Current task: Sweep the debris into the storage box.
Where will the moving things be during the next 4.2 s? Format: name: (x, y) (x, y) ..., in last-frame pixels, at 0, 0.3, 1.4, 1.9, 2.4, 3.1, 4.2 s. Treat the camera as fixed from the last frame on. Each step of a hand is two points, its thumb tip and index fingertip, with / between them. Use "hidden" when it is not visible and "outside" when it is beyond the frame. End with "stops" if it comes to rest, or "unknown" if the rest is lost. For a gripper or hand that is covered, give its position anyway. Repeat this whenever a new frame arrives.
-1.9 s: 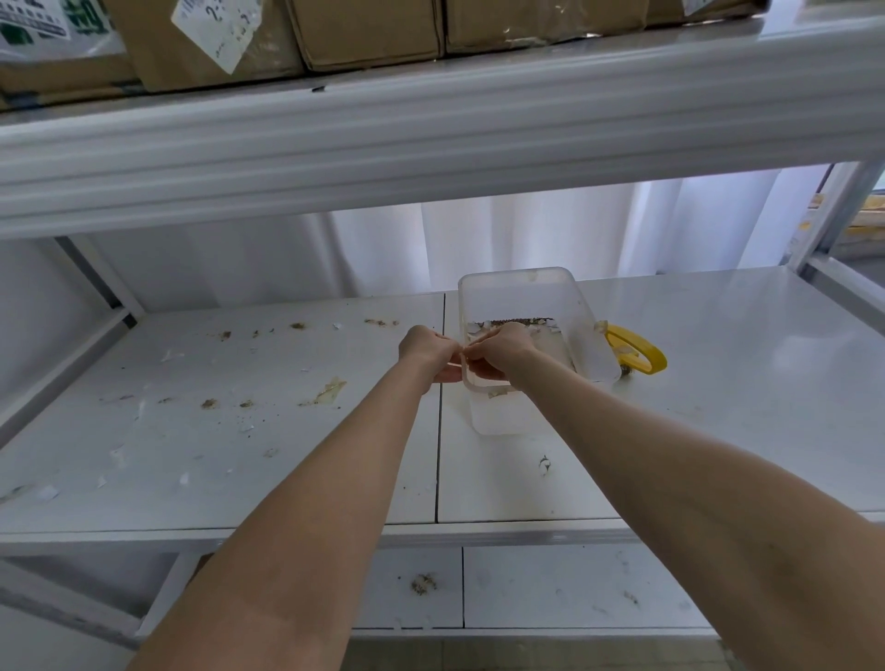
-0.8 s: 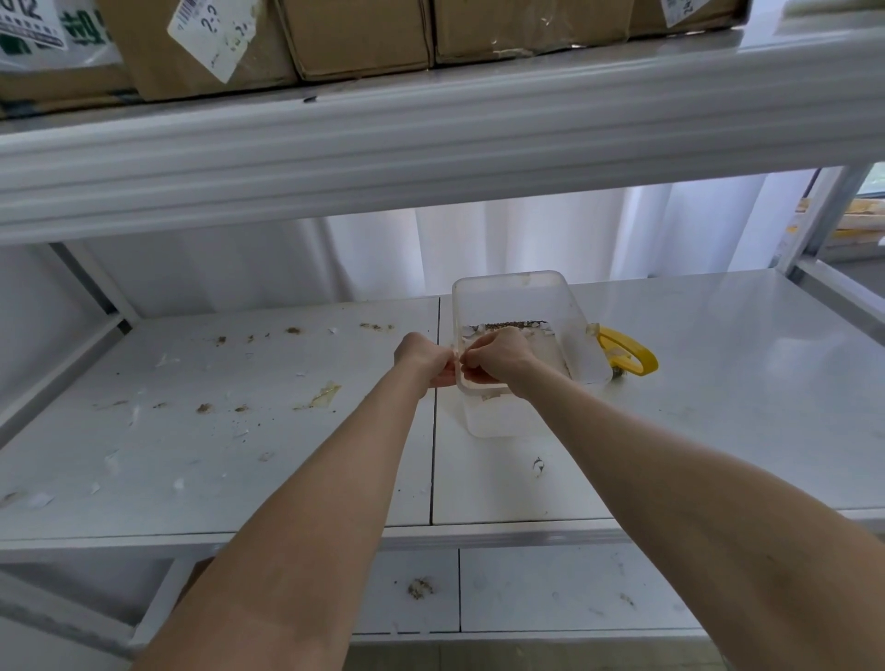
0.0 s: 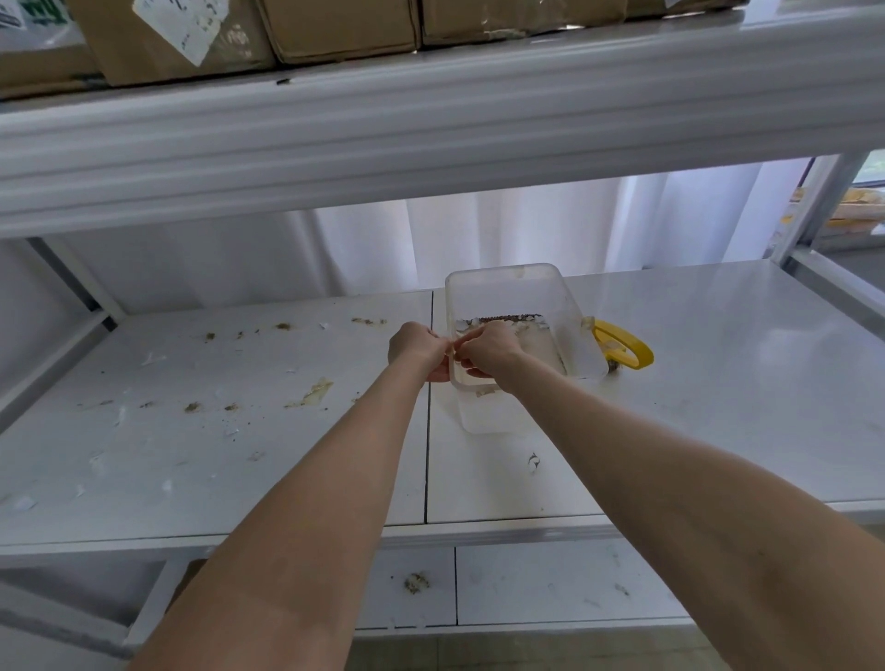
clear plastic storage box: (523, 340) (523, 340) (523, 340) (523, 340) (523, 340) (506, 343) (590, 292)
yellow scrub brush: (619, 344) (619, 344) (619, 344) (619, 344) (619, 344) (619, 344) (719, 253)
left hand: (453, 341)/(447, 347) (453, 337)/(448, 348) (439, 353)/(441, 348) (452, 357)/(448, 355) (449, 363)/(451, 372) (456, 359)/(456, 361) (543, 316)/(543, 314)
right hand: (464, 355)/(457, 357) (466, 352)/(459, 357) (473, 353)/(460, 357) (465, 367)/(458, 367) (469, 367)/(457, 374) (521, 293)/(517, 292) (692, 275)/(720, 274)

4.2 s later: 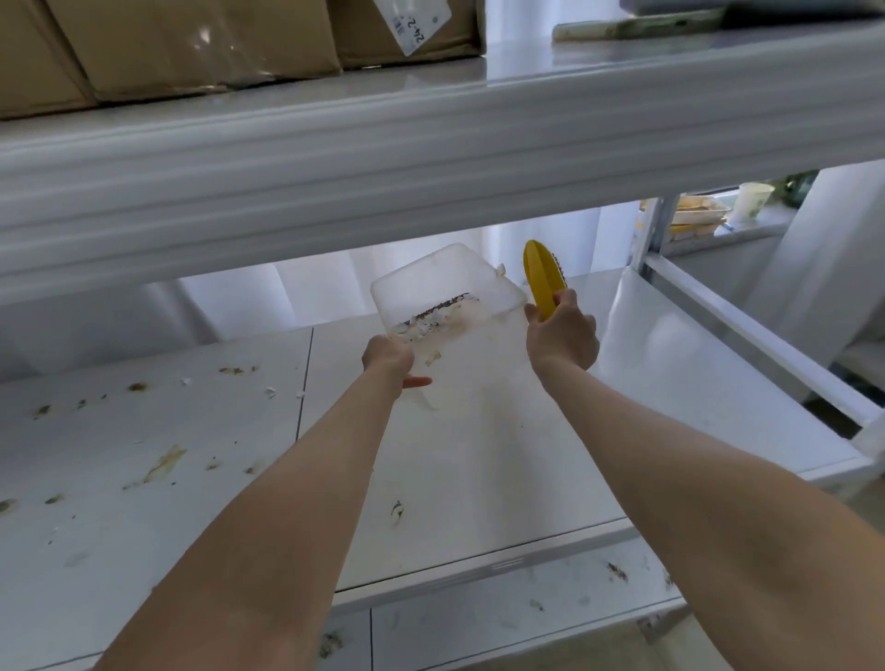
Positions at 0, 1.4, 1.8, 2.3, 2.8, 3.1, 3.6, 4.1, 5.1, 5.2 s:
clear plastic storage box: (451, 321) (474, 330) stops
yellow scrub brush: (545, 279) (298, 381) (300, 459) (316, 460) (411, 461) (389, 497) (366, 447) (297, 515) (267, 506) (220, 519)
left hand: (400, 353)/(405, 349) (254, 417)/(261, 409) (281, 412)/(288, 404) (288, 436)/(298, 423) (288, 483)/(300, 475) (284, 505)/(294, 487) (250, 494)/(266, 474) (257, 489)/(273, 472) (122, 543)/(145, 518) (124, 540)/(146, 517)
right hand: (532, 299)/(560, 295) (326, 389)/(322, 375) (328, 469)/(312, 432) (343, 463)/(345, 442) (430, 474)/(448, 448) (402, 521)/(425, 483) (389, 460)/(411, 433) (319, 520)/(338, 487) (295, 519)/(325, 485) (252, 542)/(278, 501)

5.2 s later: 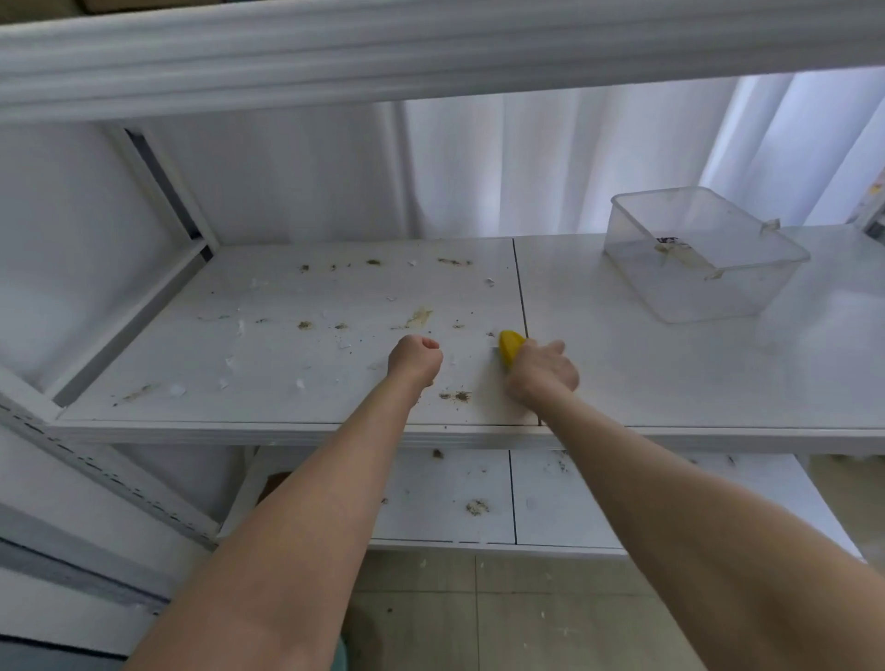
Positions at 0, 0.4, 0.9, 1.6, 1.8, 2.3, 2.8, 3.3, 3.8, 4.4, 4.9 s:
yellow scrub brush: (513, 349) (535, 308) (466, 309) (547, 291) (482, 295) (518, 253) (460, 272) (500, 283) (526, 288) (490, 320) (472, 376)
left hand: (428, 353)/(433, 345) (439, 329)/(446, 323) (438, 303)/(444, 326) (439, 295)/(448, 302) (432, 294)/(440, 293) (454, 270)/(462, 272) (434, 270)/(441, 269) (428, 287)/(435, 288) (438, 296)/(447, 294) (434, 326)/(444, 324) (422, 345)/(432, 344)
right hand: (524, 376)/(535, 354) (542, 331)/(556, 312) (476, 329)/(486, 315) (549, 312)/(560, 305) (496, 310)/(494, 301) (530, 267)/(532, 258) (480, 276)/(476, 275) (521, 295)/(516, 285) (541, 308)/(544, 296) (503, 348)/(512, 334) (461, 405)/(495, 379)

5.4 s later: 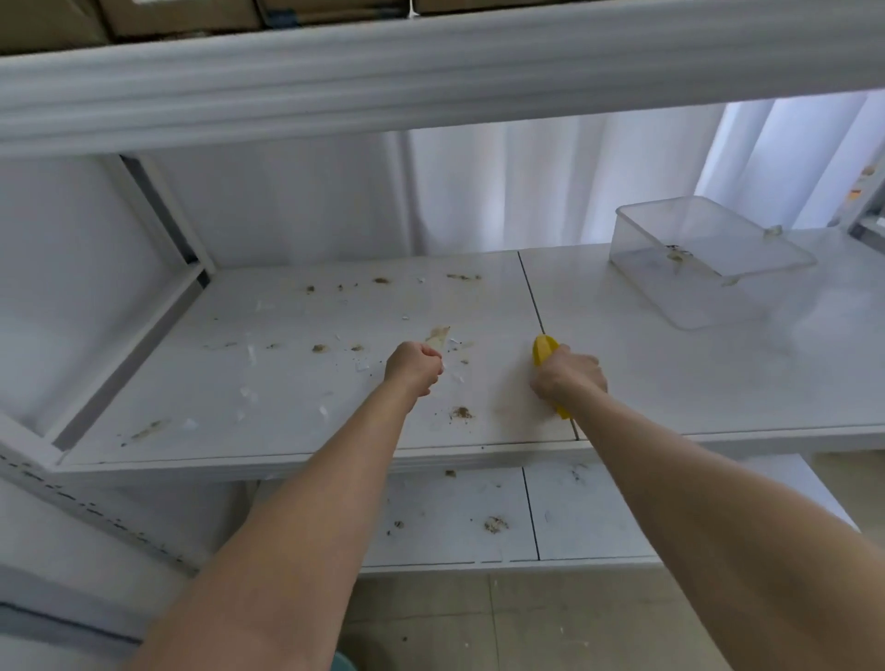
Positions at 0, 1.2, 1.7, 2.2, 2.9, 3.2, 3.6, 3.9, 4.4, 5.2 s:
yellow scrub brush: (548, 358) (533, 344) (461, 396) (495, 369) (456, 346) (510, 317) (482, 320) (498, 296) (505, 301) (505, 301)
left hand: (431, 363)/(439, 360) (452, 354)/(460, 352) (437, 375)/(448, 372) (427, 372)/(436, 370) (418, 359)/(422, 366) (429, 350)/(434, 351) (438, 339)/(444, 337) (427, 320)/(431, 318) (430, 329)/(429, 328) (431, 328)/(430, 337)
right hand: (547, 377)/(570, 357) (549, 365)/(554, 349) (461, 425)/(481, 399) (502, 391)/(515, 368) (476, 361)/(474, 348) (522, 336)/(529, 325) (496, 333)/(497, 330) (510, 308)/(517, 301) (459, 316)/(452, 317) (467, 332)/(462, 330)

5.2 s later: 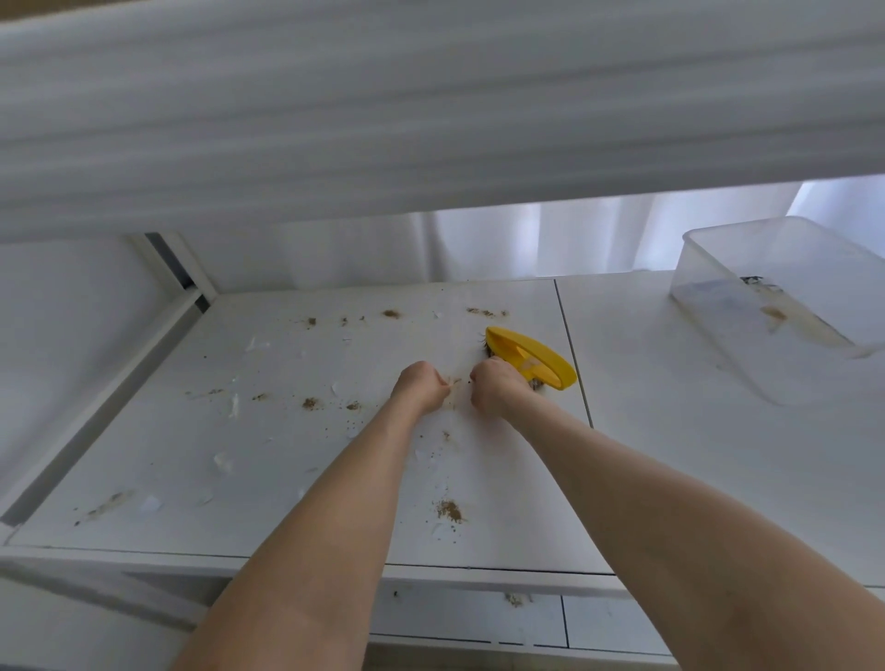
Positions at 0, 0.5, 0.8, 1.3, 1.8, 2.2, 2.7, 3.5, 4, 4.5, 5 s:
clear plastic storage box: (785, 309) (785, 309) (785, 309) (785, 309) (794, 311) (697, 313) (726, 316) stops
yellow scrub brush: (531, 358) (531, 358) (531, 358) (531, 358) (531, 358) (531, 358) (531, 358) (531, 358) (531, 358) (507, 349) (528, 317)
yellowish scrap of tape: (456, 383) (501, 337) (607, 312) (744, 286) (715, 314) (691, 337) hidden hidden hidden (708, 320) (708, 320)
left hand: (443, 384)/(440, 398) (507, 336)/(499, 333) (611, 322)/(600, 317) (701, 307)/(690, 297) (642, 302)/(648, 292) (661, 319)/(665, 317) (695, 351)/(671, 331) (677, 345)/(675, 332) (556, 319)/(550, 303) (460, 359)/(454, 347) (434, 342)/(432, 331)
right hand: (487, 390)/(481, 385) (500, 333)/(514, 339) (611, 316)/(612, 327) (761, 274)/(755, 286) (722, 284)/(713, 294) (700, 319)/(693, 324) (682, 329)/(702, 323) (691, 324)/(682, 338) (623, 305)/(626, 279) (503, 356)/(530, 356) (536, 322)/(549, 326)

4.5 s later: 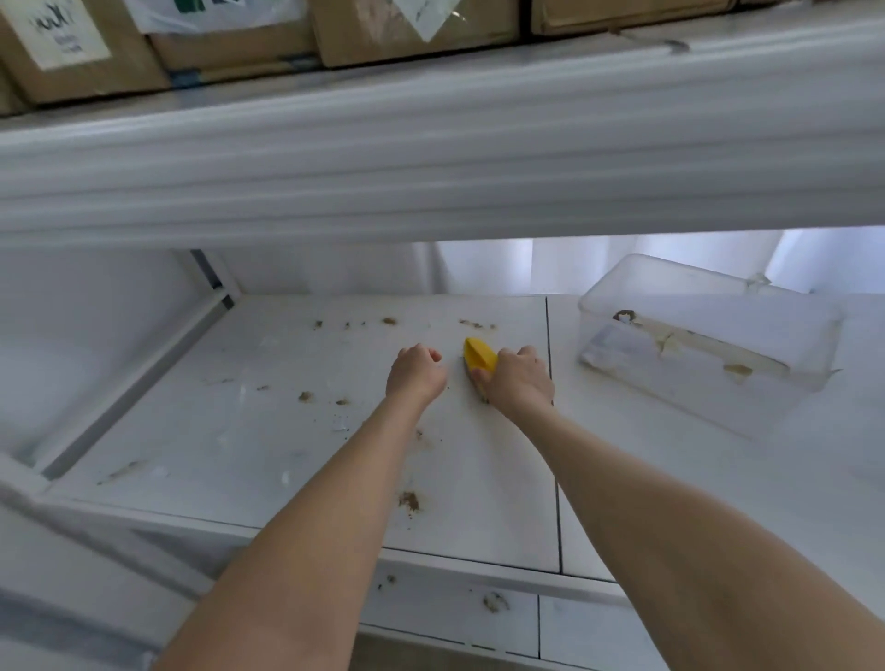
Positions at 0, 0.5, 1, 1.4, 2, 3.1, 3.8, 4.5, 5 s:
yellow scrub brush: (480, 358) (502, 330) (409, 373) (497, 318) (407, 327) (453, 297) (479, 336) (493, 384) (418, 420)
left hand: (435, 365)/(433, 354) (414, 348)/(416, 338) (396, 349)/(398, 344) (403, 345)/(407, 340) (379, 326)/(383, 323) (379, 317)/(386, 314) (389, 344)/(394, 341) (366, 401)/(376, 391) (340, 432)/(350, 421)
right hand: (475, 365)/(503, 367) (510, 336)/(525, 340) (410, 387)/(424, 376) (492, 328)/(519, 329) (418, 344)/(429, 332) (457, 308)/(477, 315) (478, 352)/(511, 352) (490, 399)/(521, 395) (438, 444)/(454, 415)

